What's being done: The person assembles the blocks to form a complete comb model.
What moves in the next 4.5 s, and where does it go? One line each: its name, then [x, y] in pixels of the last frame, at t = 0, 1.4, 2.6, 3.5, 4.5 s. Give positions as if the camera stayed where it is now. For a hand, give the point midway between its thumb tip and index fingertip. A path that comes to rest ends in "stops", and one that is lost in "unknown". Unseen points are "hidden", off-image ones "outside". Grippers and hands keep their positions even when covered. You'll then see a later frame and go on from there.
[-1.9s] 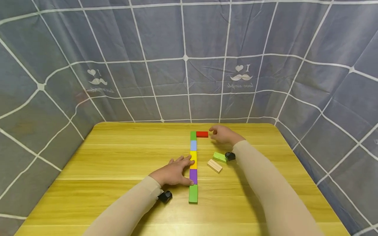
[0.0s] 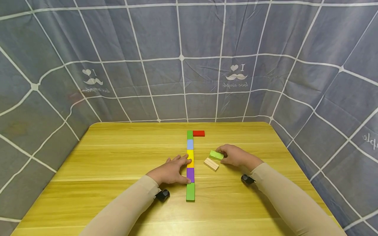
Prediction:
light green block: [217, 155] [213, 150] [201, 140] stops
right hand: [216, 158] [214, 150] [202, 140] stops

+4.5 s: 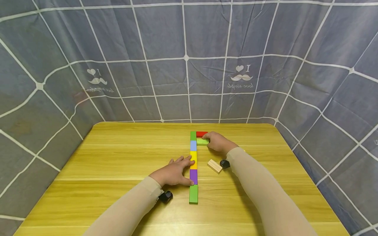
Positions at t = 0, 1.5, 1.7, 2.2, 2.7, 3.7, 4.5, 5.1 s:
natural wood block: [215, 166] [215, 166] [215, 166] [215, 166] [215, 166] [215, 166] [215, 165] [213, 158]
right hand: [203, 142] [204, 143] [205, 142] [209, 145] [210, 159] [212, 168] [212, 167] [211, 160]

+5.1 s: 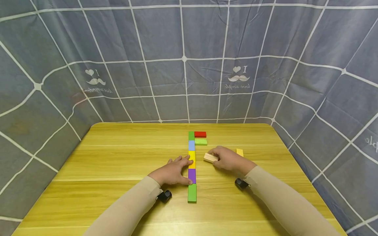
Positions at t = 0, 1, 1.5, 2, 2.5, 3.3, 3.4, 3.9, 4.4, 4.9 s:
natural wood block: [211, 158] [205, 150] [203, 149] stops
right hand: [209, 159] [203, 150] [201, 149] stops

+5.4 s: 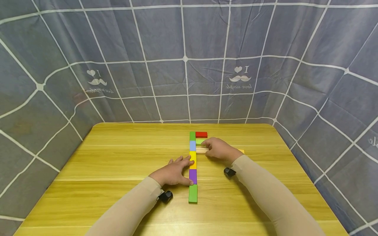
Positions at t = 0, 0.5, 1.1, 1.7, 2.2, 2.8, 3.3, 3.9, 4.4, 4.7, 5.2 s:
yellow block: [242, 151] [242, 151] [242, 151] [242, 156] [241, 157] [241, 157] [240, 157] [241, 157] [241, 157] [238, 157] [226, 158]
right hand: [202, 150] [216, 145] [233, 151] [240, 153] [239, 157] [239, 158] [240, 158] [240, 158] [240, 158] [238, 158] [227, 159]

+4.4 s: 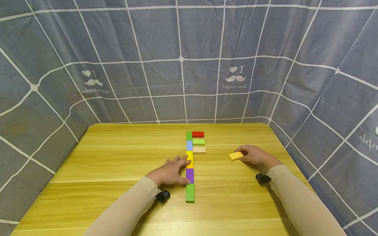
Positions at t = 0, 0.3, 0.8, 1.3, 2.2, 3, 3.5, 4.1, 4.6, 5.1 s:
yellow block: [236, 155] [234, 155] [222, 156] [210, 157] [201, 159] stops
right hand: [236, 157] [234, 157] [223, 158] [211, 159] [202, 160] stops

